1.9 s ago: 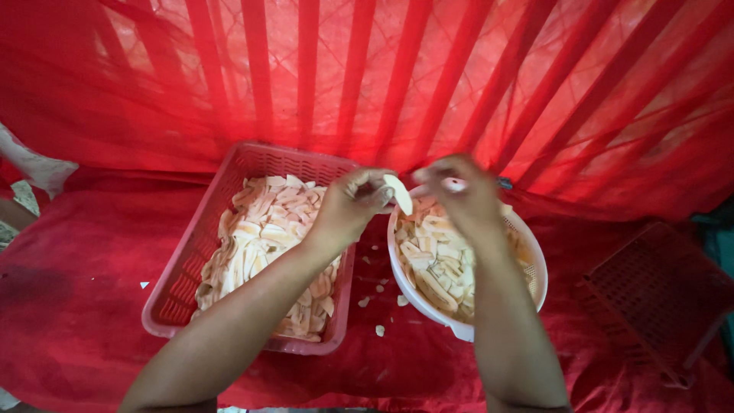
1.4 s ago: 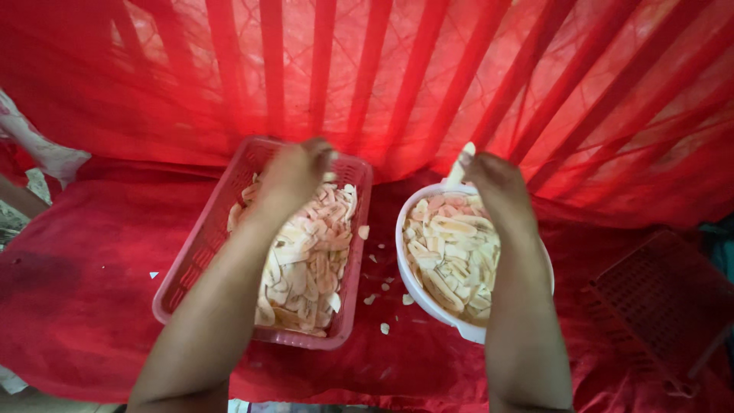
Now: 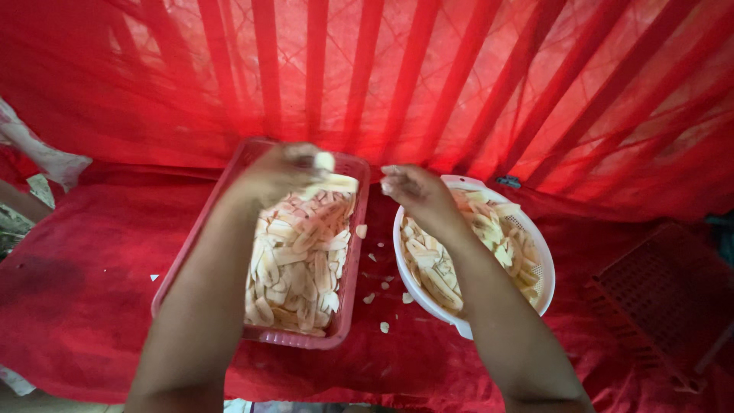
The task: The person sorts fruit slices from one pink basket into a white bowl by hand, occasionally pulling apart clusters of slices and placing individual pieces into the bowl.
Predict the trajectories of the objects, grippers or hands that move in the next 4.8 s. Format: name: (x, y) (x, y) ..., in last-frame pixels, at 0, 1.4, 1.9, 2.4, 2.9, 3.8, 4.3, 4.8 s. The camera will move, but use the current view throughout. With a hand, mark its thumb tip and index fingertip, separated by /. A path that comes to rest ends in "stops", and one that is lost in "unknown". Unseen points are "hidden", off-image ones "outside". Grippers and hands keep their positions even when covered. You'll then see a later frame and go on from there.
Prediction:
pale banana slice: (323, 163) (471, 245) (472, 253) hidden hidden hidden hidden hidden
pale banana slice: hidden hidden hidden (356, 207) (423, 229) (472, 248) hidden hidden
left hand: (322, 177)/(324, 164) (402, 208)/(394, 215) (337, 248)/(344, 223) (358, 220)/(355, 218) (410, 238)/(414, 233) (386, 193)/(389, 186) (317, 239)/(314, 216) (334, 229)/(337, 225)
right hand: (388, 187)/(384, 172) (482, 226)/(479, 217) (483, 233)/(487, 224) (436, 229)/(435, 215) (436, 224)/(437, 216) (513, 252)/(512, 241) (421, 250)/(418, 238) (427, 241)/(424, 231)

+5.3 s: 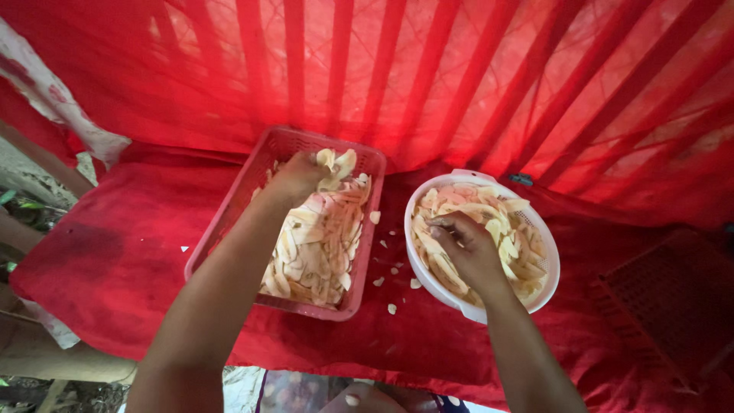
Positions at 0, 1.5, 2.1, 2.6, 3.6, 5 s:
cluster of banana slices: (335, 168) (423, 221) (426, 214) (432, 221) (461, 217) (499, 226)
left hand: (340, 174)/(345, 166) (430, 237)/(440, 218) (436, 213)/(441, 210) (437, 198)/(449, 201) (456, 234)/(469, 189) (495, 177)/(508, 186)
right hand: (432, 231)/(430, 224) (428, 222)/(421, 205) (452, 214)/(448, 197) (517, 224)/(517, 220) (467, 223)/(475, 197) (518, 224)/(520, 210)

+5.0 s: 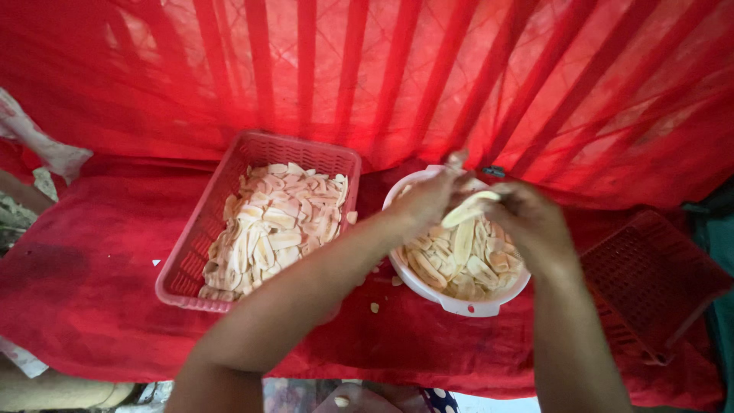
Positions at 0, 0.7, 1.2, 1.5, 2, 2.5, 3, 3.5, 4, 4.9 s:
cluster of banana slices: hidden hidden hidden hidden hidden hidden (271, 223) (262, 223) (357, 191) (379, 213)
left hand: (461, 162)/(475, 171) (321, 214)/(306, 185) (310, 217)/(294, 188) (307, 220)/(291, 189) (284, 206)/(277, 199) (272, 222)/(269, 204) (264, 232)/(266, 212) (273, 210)/(272, 210) (362, 180)/(367, 167) (381, 207)/(395, 192)
right hand: (487, 206)/(487, 192) (436, 247)/(438, 211) (472, 210)/(473, 190) (490, 221)/(487, 205) (482, 220)/(475, 210) (480, 211)/(478, 202) (460, 219)/(459, 211) (418, 223)/(415, 216) (385, 189)/(376, 157) (401, 188)/(402, 183)

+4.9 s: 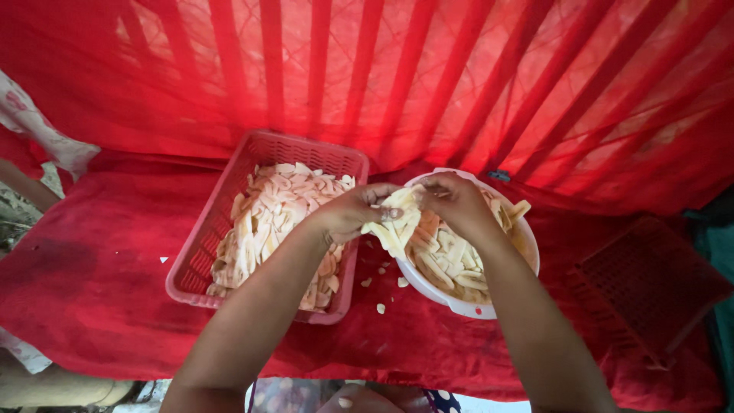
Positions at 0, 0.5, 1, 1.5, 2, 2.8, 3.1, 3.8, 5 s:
cluster of banana slices: (396, 219) (405, 211) (406, 209) (411, 226) (436, 229) (420, 229) (421, 215) (431, 207) (399, 189)
left hand: (399, 214)/(412, 198) (395, 214)/(409, 197) (404, 217)/(416, 201) (409, 220)/(421, 205) (436, 231)/(453, 206) (427, 206)/(429, 204) (419, 199)/(421, 192) (426, 201)/(428, 193) (395, 169)/(411, 155)
right hand: (419, 195)/(419, 189) (431, 176)/(430, 173) (433, 169)/(434, 167) (483, 171)/(483, 167) (478, 190)/(474, 181) (514, 182)/(510, 177) (451, 228)/(452, 218) (451, 220)/(455, 205) (462, 184)/(470, 175)

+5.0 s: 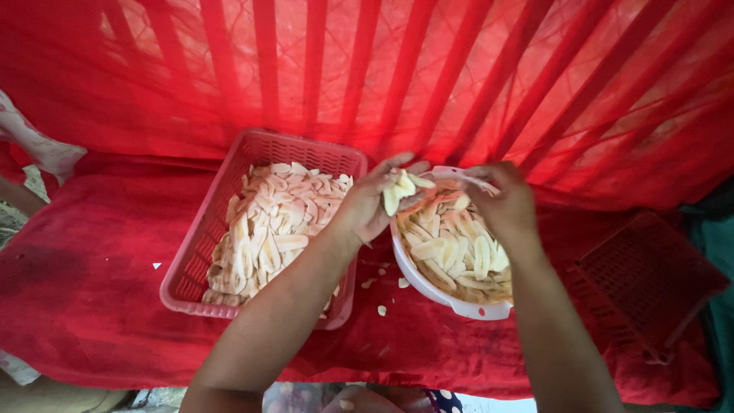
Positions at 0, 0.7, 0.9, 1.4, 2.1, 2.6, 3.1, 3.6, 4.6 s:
cluster of banana slices: hidden hidden hidden hidden hidden hidden hidden (288, 238) (405, 207)
left hand: (396, 169)/(412, 155) (394, 169)/(410, 154) (402, 177)/(417, 159) (396, 172)/(406, 153) (351, 175)/(348, 153) (279, 246)/(253, 223) (293, 258)/(273, 230) (293, 253)/(284, 222) (414, 204)/(425, 173)
right hand: (464, 183)/(471, 174) (433, 191)/(438, 178) (412, 204)/(418, 180) (436, 206)/(437, 195) (488, 195)/(489, 187) (489, 203)/(490, 193) (482, 206)/(483, 197) (488, 207)/(489, 195) (438, 196)/(431, 180)

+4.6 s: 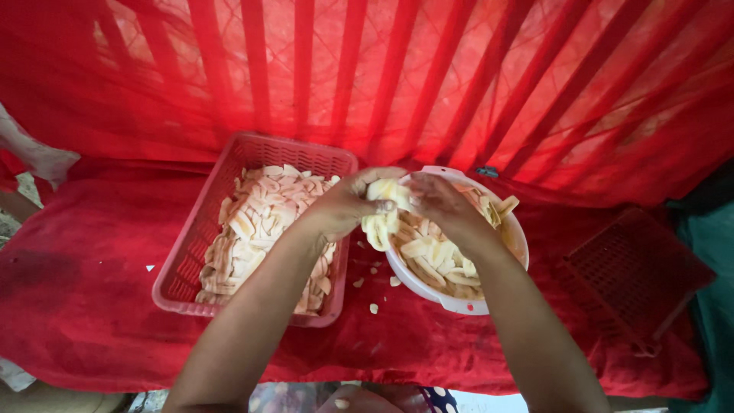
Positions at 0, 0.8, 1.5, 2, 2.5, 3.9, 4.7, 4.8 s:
cluster of banana slices: (383, 210) (377, 219) (380, 226) (369, 198) (350, 188) (379, 192) (375, 195) (372, 194)
left hand: (392, 207)/(403, 175) (386, 223)/(384, 175) (386, 214)/(390, 179) (369, 182)/(367, 159) (345, 182)/(348, 161) (377, 189)/(379, 171) (378, 188)/(381, 172) (369, 182)/(377, 171)
right hand: (415, 198)/(408, 182) (413, 214)/(405, 194) (440, 187)/(434, 170) (391, 227)/(389, 215) (425, 187)/(420, 176) (408, 190)/(407, 171) (401, 202)/(399, 185) (414, 196)/(411, 182)

